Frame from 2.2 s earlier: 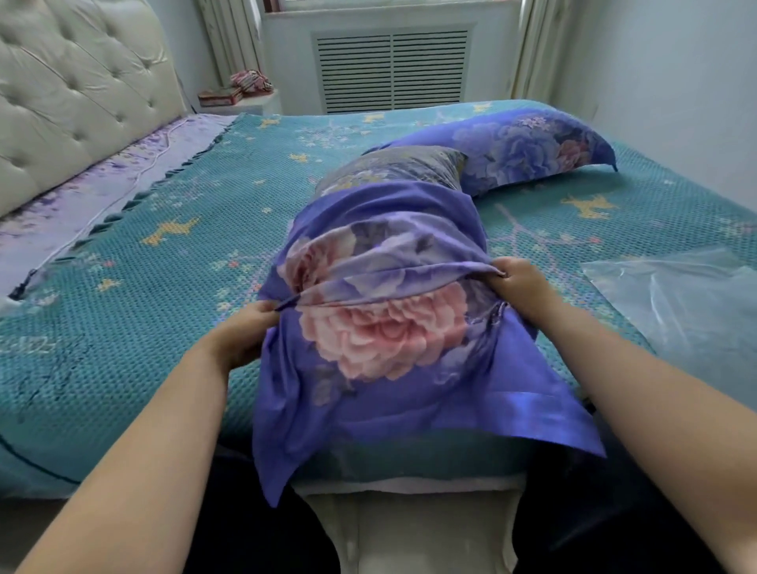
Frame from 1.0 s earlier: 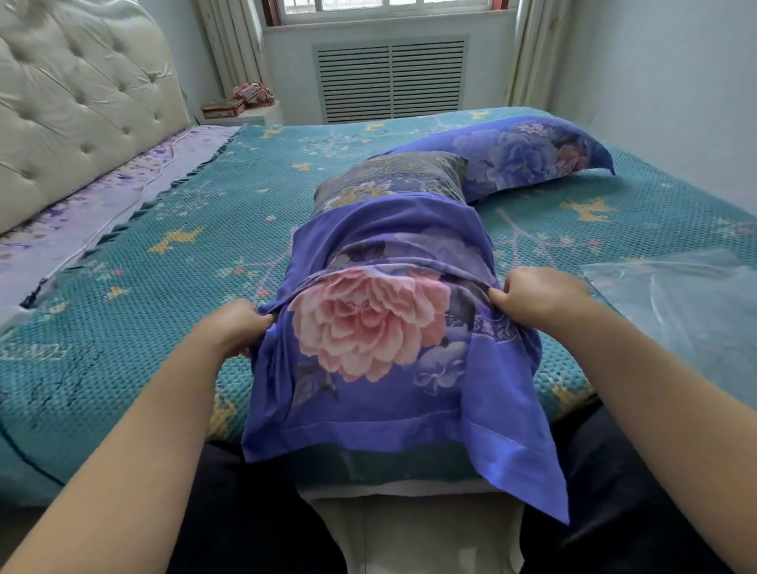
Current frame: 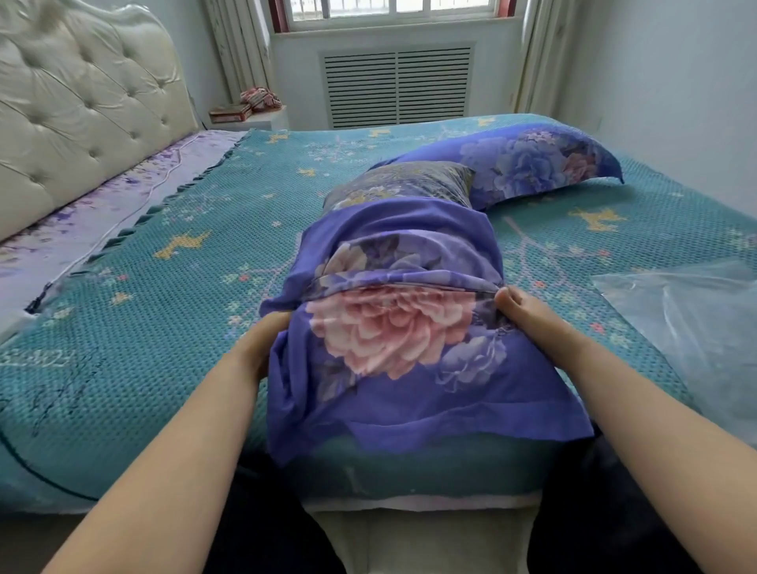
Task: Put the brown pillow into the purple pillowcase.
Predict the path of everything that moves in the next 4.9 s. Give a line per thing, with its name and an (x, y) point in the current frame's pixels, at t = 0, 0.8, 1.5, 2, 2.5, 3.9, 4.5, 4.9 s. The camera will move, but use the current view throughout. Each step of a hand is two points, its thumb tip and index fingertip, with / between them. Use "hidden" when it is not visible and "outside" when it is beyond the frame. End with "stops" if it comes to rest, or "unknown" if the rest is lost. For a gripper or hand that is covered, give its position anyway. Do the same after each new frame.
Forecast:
brown patterned pillow: (400, 185) (399, 184) (403, 186) (484, 134) (332, 222) (332, 236) (318, 228) (331, 232)
purple floral pillowcase: (396, 322) (395, 323) (412, 328) (431, 298) (400, 327) (419, 357) (408, 356) (413, 357)
left hand: (300, 314)/(304, 322) (316, 276)/(309, 304) (394, 286)/(340, 277) (379, 233)/(391, 256) (358, 298)/(375, 300) (403, 295)/(406, 289) (421, 267)/(402, 259) (427, 255)/(421, 253)
right hand: (477, 294)/(476, 304) (434, 268)/(467, 284) (475, 302)/(517, 285) (463, 241)/(462, 247) (339, 287)/(337, 261) (494, 302)/(497, 304) (408, 244)/(418, 252) (448, 289)/(461, 278)

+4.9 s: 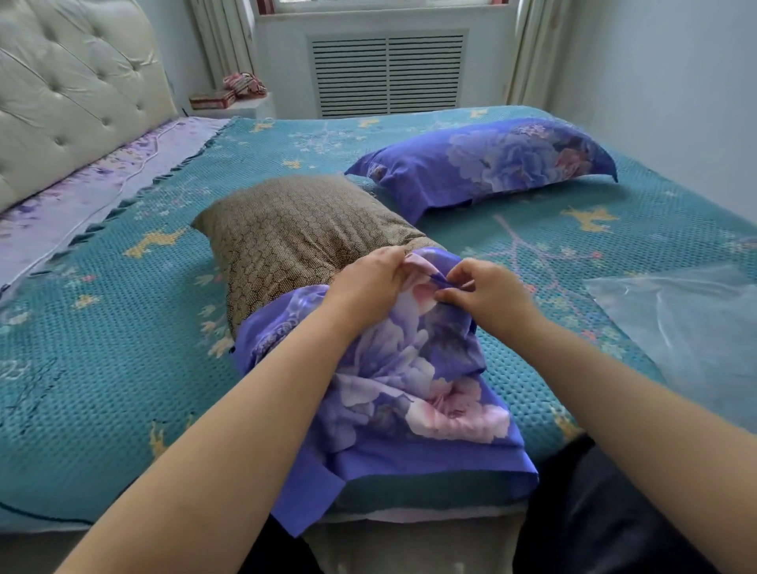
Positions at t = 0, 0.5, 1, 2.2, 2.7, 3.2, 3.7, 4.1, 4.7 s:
brown patterned pillow: (307, 237) (321, 237) (318, 243) (302, 232) (310, 228) (304, 225) (302, 228) (319, 227) (325, 226)
purple floral pillowcase: (396, 373) (402, 379) (394, 393) (344, 358) (348, 336) (351, 331) (345, 334) (352, 333) (367, 348)
left hand: (412, 264)/(405, 260) (468, 319)/(432, 291) (448, 304)/(421, 323) (280, 300)/(280, 323) (247, 292)/(249, 281) (241, 299)/(244, 302) (264, 301)/(250, 314) (270, 302)/(272, 313) (320, 289)/(319, 248)
right hand: (434, 299)/(449, 287) (467, 300)/(468, 307) (438, 245)/(438, 251) (402, 273)/(386, 279) (417, 274)/(420, 270) (400, 279)/(402, 290) (396, 288)/(387, 290) (407, 280)/(425, 291) (413, 295)/(415, 307)

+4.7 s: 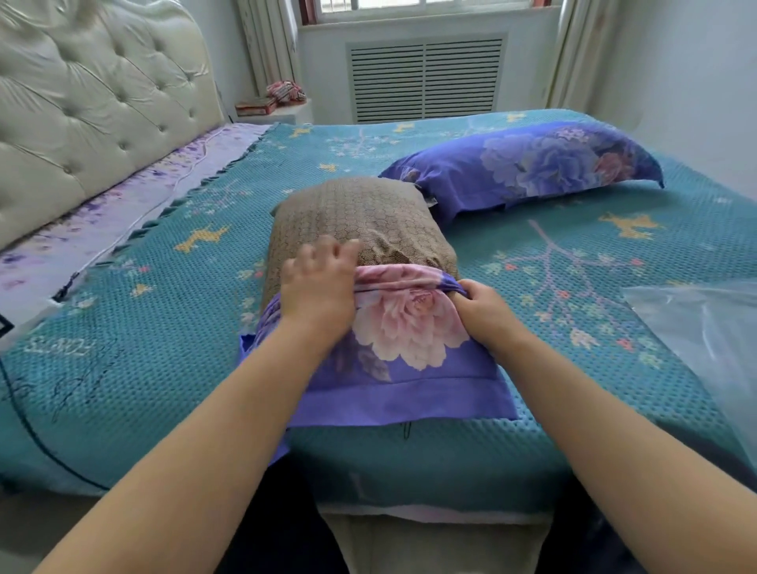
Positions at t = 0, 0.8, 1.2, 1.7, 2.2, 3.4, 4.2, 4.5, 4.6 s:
brown patterned pillow: (361, 225) (364, 237) (361, 230) (345, 224) (361, 230) (355, 230) (352, 232) (347, 240) (346, 239)
purple floral pillowcase: (396, 343) (344, 328) (358, 330) (395, 348) (406, 354) (400, 351) (384, 324) (373, 334) (371, 334)
left hand: (354, 284)/(354, 245) (412, 344)/(409, 330) (429, 363)/(425, 361) (468, 282)/(446, 231) (459, 288)/(452, 280) (432, 272)/(433, 270) (309, 302)/(297, 306) (291, 356)/(282, 363) (285, 364)/(287, 352)
right hand: (442, 294)/(444, 306) (463, 335)/(450, 334) (463, 279)/(465, 266) (464, 282)/(451, 274) (455, 330)/(457, 318) (454, 339)/(482, 347) (341, 414)/(325, 368) (352, 415)/(324, 363) (343, 422)/(323, 365)

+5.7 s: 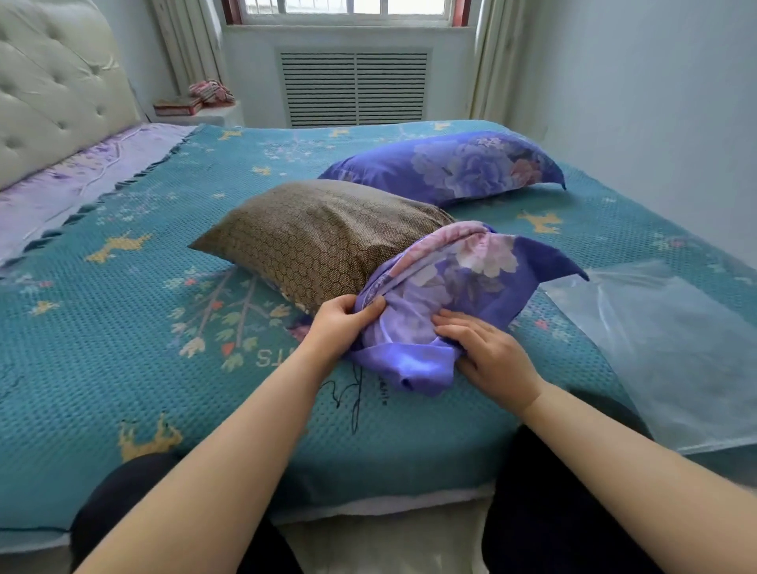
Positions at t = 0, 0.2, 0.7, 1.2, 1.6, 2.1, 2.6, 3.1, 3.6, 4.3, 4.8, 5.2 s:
brown patterned pillow: (331, 239) (332, 241) (330, 211) (334, 211) (310, 223) (303, 237) (257, 181) (250, 183) (283, 295) (244, 194) (242, 192) (271, 204)
purple floral pillowcase: (438, 293) (433, 298) (413, 285) (406, 338) (422, 351) (429, 339) (468, 238) (464, 267) (447, 256) (451, 257) (463, 256) (490, 263)
left hand: (383, 301)/(380, 313) (366, 315)/(379, 319) (295, 244)/(299, 251) (315, 239)/(317, 223) (381, 245)/(363, 246) (361, 279)/(367, 271) (465, 77)/(425, 123) (351, 121)/(357, 129) (236, 107)/(236, 129) (351, 151)/(339, 166) (343, 149)/(341, 184) (434, 190)/(383, 209)
right hand: (446, 336)/(438, 326) (425, 357)/(415, 342) (458, 298)/(462, 330) (418, 338)/(429, 356) (531, 280)/(511, 307) (522, 244)/(497, 259) (560, 100)/(541, 160) (625, 159)/(595, 215) (650, 134)/(604, 163) (453, 206)/(491, 197) (367, 183)/(381, 197) (422, 204)/(425, 211)

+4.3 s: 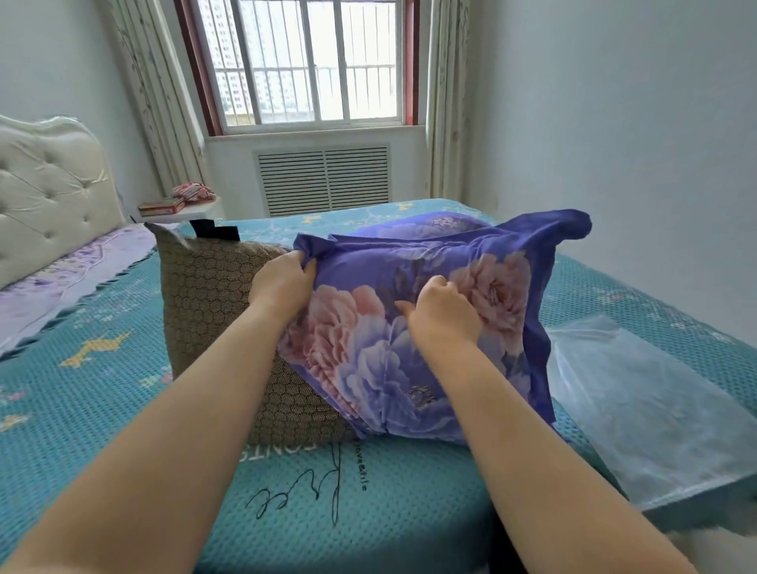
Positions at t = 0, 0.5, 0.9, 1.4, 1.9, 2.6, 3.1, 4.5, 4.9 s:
brown patterned pillow: (219, 302) (217, 301) (244, 307) (246, 314) (236, 318) (187, 277) (239, 391) (222, 332) (285, 336)
purple floral pillowcase: (408, 337) (417, 336) (442, 340) (431, 345) (420, 350) (418, 357) (389, 308) (402, 332) (431, 335)
left hand: (312, 256)/(304, 267) (306, 255)/(307, 281) (386, 282)/(345, 299) (360, 294)/(343, 296) (355, 301)/(339, 308) (362, 251)/(326, 251) (208, 220)/(198, 211) (283, 296)/(283, 317) (372, 352)/(373, 360)
right hand: (402, 295)/(434, 284) (327, 283)/(339, 294) (376, 295)/(380, 300) (561, 286)/(561, 289) (504, 265)/(494, 283) (563, 292)/(538, 290) (546, 202)/(527, 225) (527, 247)/(527, 261) (512, 337)/(510, 352)

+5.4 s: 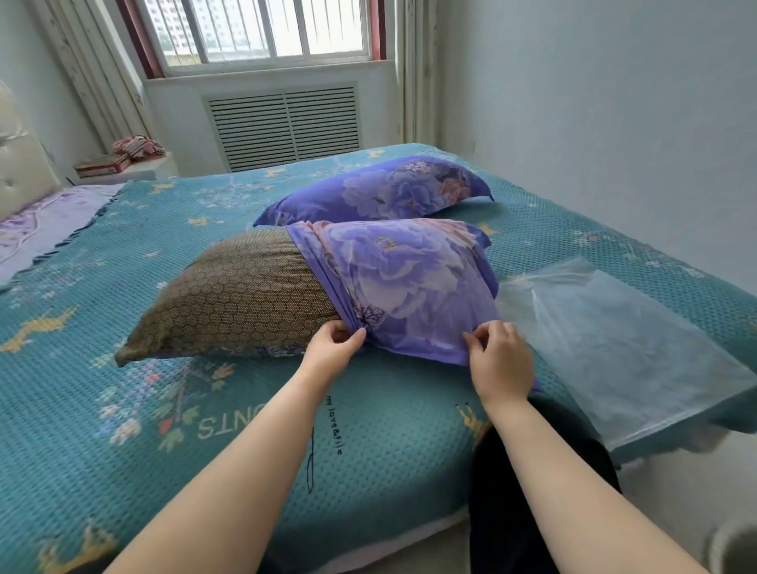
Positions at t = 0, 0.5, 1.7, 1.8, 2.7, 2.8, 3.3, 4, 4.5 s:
brown patterned pillow: (242, 298) (245, 302) (235, 294) (216, 292) (166, 340) (176, 339) (140, 351) (236, 400) (285, 405)
purple floral pillowcase: (408, 284) (401, 285) (396, 276) (387, 276) (384, 320) (379, 326) (369, 331) (309, 248) (309, 267)
left hand: (365, 328)/(352, 324) (377, 330)/(366, 330) (319, 299)/(337, 318) (277, 301)/(297, 306) (285, 300)/(248, 306) (281, 307)/(255, 315) (227, 315)/(227, 314) (334, 310)/(342, 324) (226, 302)/(229, 287)
right hand: (465, 339)/(477, 341) (433, 339)/(442, 344) (467, 295)/(462, 309) (490, 281)/(483, 297) (428, 312)/(461, 310) (435, 321)/(458, 321) (374, 341)/(403, 334) (336, 257)/(341, 233) (305, 345)/(313, 314)

